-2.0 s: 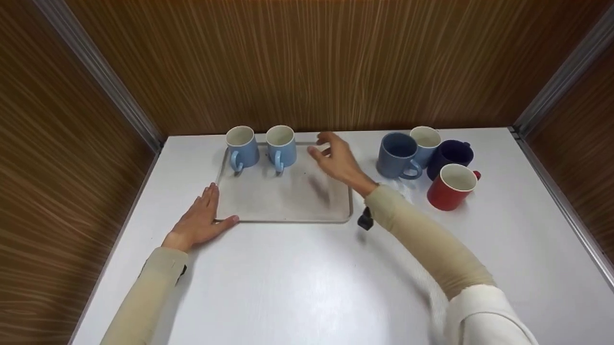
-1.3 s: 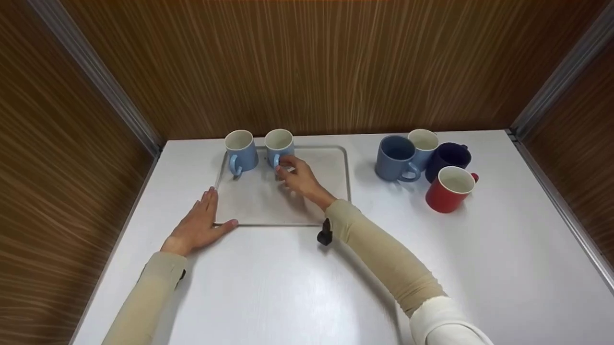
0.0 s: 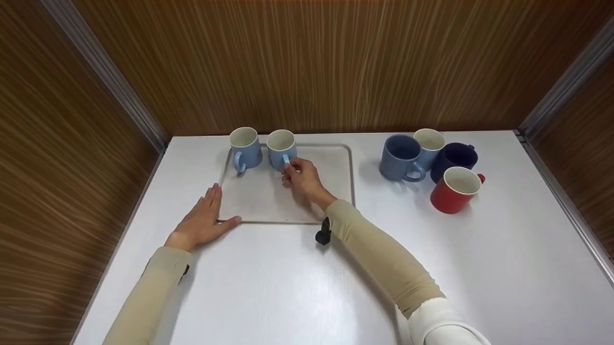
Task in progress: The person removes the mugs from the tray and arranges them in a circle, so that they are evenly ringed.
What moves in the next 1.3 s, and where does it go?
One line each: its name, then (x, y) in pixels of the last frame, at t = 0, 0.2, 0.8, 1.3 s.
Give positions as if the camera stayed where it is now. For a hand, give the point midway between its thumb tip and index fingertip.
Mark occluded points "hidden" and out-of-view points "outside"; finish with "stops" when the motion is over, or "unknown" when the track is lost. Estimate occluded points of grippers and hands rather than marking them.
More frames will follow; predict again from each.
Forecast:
light blue mug: (282, 150) (283, 151) (307, 150) (341, 163)
right hand: (289, 166) (293, 166) (325, 164) (369, 170)

